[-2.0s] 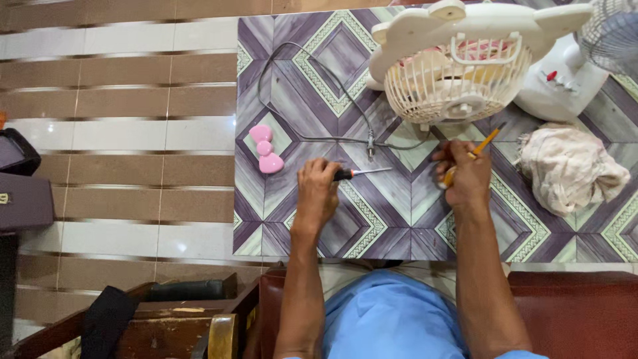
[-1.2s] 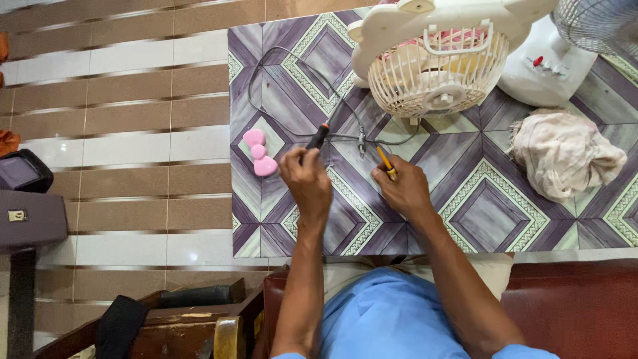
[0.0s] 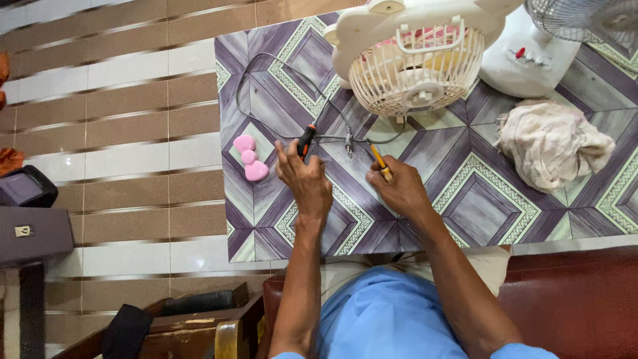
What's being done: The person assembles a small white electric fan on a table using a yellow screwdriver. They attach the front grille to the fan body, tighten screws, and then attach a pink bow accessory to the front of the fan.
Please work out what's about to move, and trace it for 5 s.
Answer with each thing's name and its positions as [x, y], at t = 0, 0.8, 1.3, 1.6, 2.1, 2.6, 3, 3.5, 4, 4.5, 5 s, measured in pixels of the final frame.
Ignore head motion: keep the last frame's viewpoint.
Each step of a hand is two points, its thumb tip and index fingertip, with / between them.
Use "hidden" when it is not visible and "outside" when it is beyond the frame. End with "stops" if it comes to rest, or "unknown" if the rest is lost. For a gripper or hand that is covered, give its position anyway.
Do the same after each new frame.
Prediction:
small white and pink cat-shaped fan: [417, 55] [417, 55] [417, 55] [417, 55] [417, 55] [417, 55] [417, 55] [420, 52] [405, 38] [389, 40] [390, 45]
yellow screwdriver: [383, 167] [393, 171] [391, 188] [393, 196] [399, 206] [405, 200] [408, 189] [419, 190] [409, 180] [405, 185] [374, 168]
left hand: [323, 162]/[320, 164] [378, 181]/[378, 179] [369, 174]/[366, 170] [364, 169]/[353, 155] [367, 169]/[354, 154] [372, 166]/[359, 156] [378, 155]/[371, 149] [340, 58]/[344, 43] [332, 55]/[342, 50] [317, 60]/[329, 65] [320, 65]/[330, 76]
right hand: [369, 176]/[375, 170] [384, 178]/[381, 183] [390, 190]/[380, 182] [391, 202]/[380, 174] [397, 201]/[382, 179] [400, 200]/[391, 158] [408, 196]/[393, 161] [415, 184]/[403, 147] [404, 174]/[390, 136] [398, 175]/[386, 145] [368, 153]/[358, 134]

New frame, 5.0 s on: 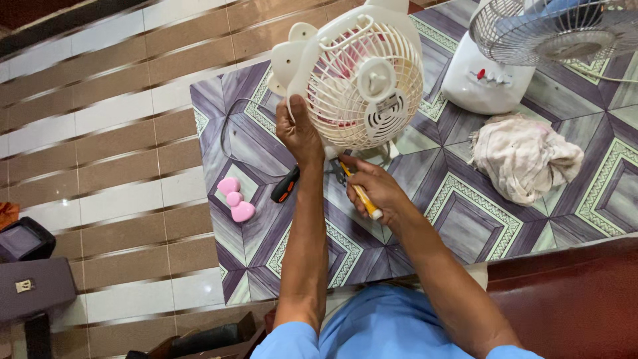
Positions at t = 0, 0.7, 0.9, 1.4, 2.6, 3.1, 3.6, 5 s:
small white and pink cat-shaped fan: [357, 78] [360, 81] [363, 82] [371, 79] [375, 76] [374, 75] [366, 73] [378, 77]
yellow screwdriver: [359, 189] [355, 182] [358, 180] [358, 175] [355, 168] [360, 171] [358, 170] [359, 165]
left hand: [293, 98]/[304, 106] [297, 104]/[307, 109] [301, 105]/[310, 108] [312, 115]/[324, 108] [319, 124]/[331, 112] [318, 124]/[330, 111] [311, 122]/[329, 109] [322, 126]/[334, 112]
right hand: [350, 176]/[339, 157] [346, 168]/[342, 164] [347, 169]/[348, 169] [357, 182]/[357, 173] [356, 173]/[362, 181] [358, 174]/[364, 173] [362, 169]/[369, 166] [364, 172]/[370, 173]

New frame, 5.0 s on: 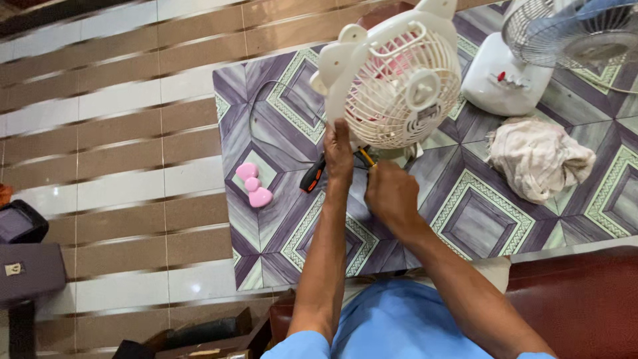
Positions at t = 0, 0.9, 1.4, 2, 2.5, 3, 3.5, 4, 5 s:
small white and pink cat-shaped fan: [394, 79] [398, 81] [395, 81] [397, 83] [396, 82] [396, 84] [401, 83] [398, 86] [402, 94]
yellow screwdriver: [370, 163] [377, 173] [379, 175] [370, 162] [368, 161] [369, 164] [373, 161] [376, 167] [379, 182]

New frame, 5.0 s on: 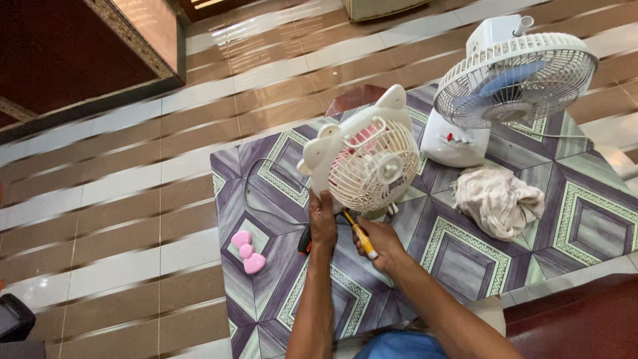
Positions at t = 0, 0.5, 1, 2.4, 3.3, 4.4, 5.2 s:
small white and pink cat-shaped fan: [365, 160] [322, 127] [264, 157] [327, 165] [325, 165] [319, 173] [322, 172]
yellow screwdriver: [361, 235] [414, 259] [359, 177] [403, 194] [381, 200] [396, 169] [391, 182]
left hand: [324, 190]/[326, 178] [277, 181]/[293, 184] [226, 222]/[233, 197] [276, 182]/[292, 175] [270, 186]/[286, 178] [263, 199]/[278, 190] [264, 198]/[279, 191]
right hand: [358, 218]/[356, 230] [400, 252]/[404, 260] [355, 181]/[360, 178] [379, 198]/[382, 194] [374, 197]/[377, 188] [371, 169]/[380, 159] [387, 188]/[386, 168]

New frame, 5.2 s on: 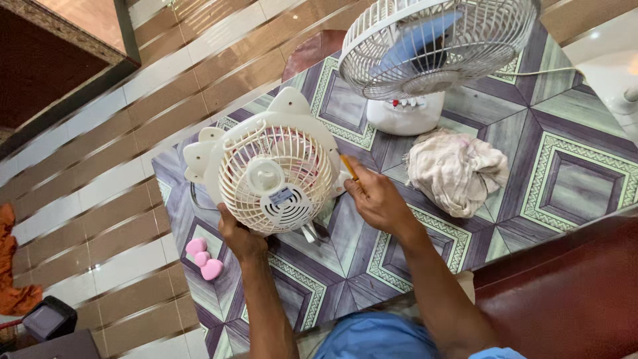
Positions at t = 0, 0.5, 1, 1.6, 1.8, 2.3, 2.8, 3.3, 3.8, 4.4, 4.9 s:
small white and pink cat-shaped fan: [271, 171] [275, 173] [298, 200] [295, 225] [295, 225] [291, 242] [272, 267] [271, 265] [264, 277] [259, 282] [266, 281]
yellow screwdriver: [351, 171] [348, 168] [377, 186] [380, 178] [382, 188] [373, 198] [356, 211] [361, 217] [363, 221] [374, 229] [370, 222]
left hand: [217, 207]/[238, 192] [221, 209]/[245, 197] [231, 241]/[246, 205] [217, 243]/[209, 230] [356, 178]/[316, 141] [335, 186]/[326, 176] [320, 244]/[308, 224] [319, 248]/[306, 229] [324, 274]/[313, 253] [327, 280]/[320, 260] [328, 283]/[319, 264]
right hand: [345, 181]/[345, 153] [346, 180]/[344, 155] [376, 191]/[382, 185] [380, 187]/[383, 173] [374, 189]/[377, 172] [367, 201]/[374, 195] [356, 221]/[356, 219] [356, 223]/[361, 217] [366, 227]/[363, 232] [370, 232]/[377, 226] [372, 226]/[373, 220]

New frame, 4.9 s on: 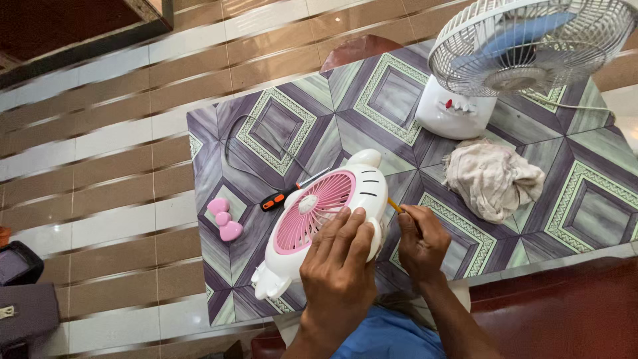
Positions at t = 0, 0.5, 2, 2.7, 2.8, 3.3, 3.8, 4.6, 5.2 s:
small white and pink cat-shaped fan: [327, 219] [328, 208] [326, 205] [322, 201] [320, 201] [324, 187] [336, 175] [335, 170] [333, 165]
yellow screwdriver: [399, 209] [392, 203] [396, 203] [402, 196] [396, 178] [405, 177] [403, 176] [402, 186] [402, 166]
left hand: [368, 245]/[368, 221] [369, 230]/[367, 202] [374, 208]/[360, 179] [377, 180]/[366, 167] [379, 169]/[367, 160] [385, 152]/[375, 144] [392, 149]/[384, 140] [387, 134]/[380, 123] [386, 132]/[380, 119]
right hand: [400, 213]/[401, 209] [391, 210]/[399, 202] [393, 203]/[398, 198] [397, 181]/[389, 189] [397, 182]/[396, 182] [405, 177]/[408, 174] [402, 181]/[406, 177] [400, 175]/[398, 176] [401, 176]/[398, 176]

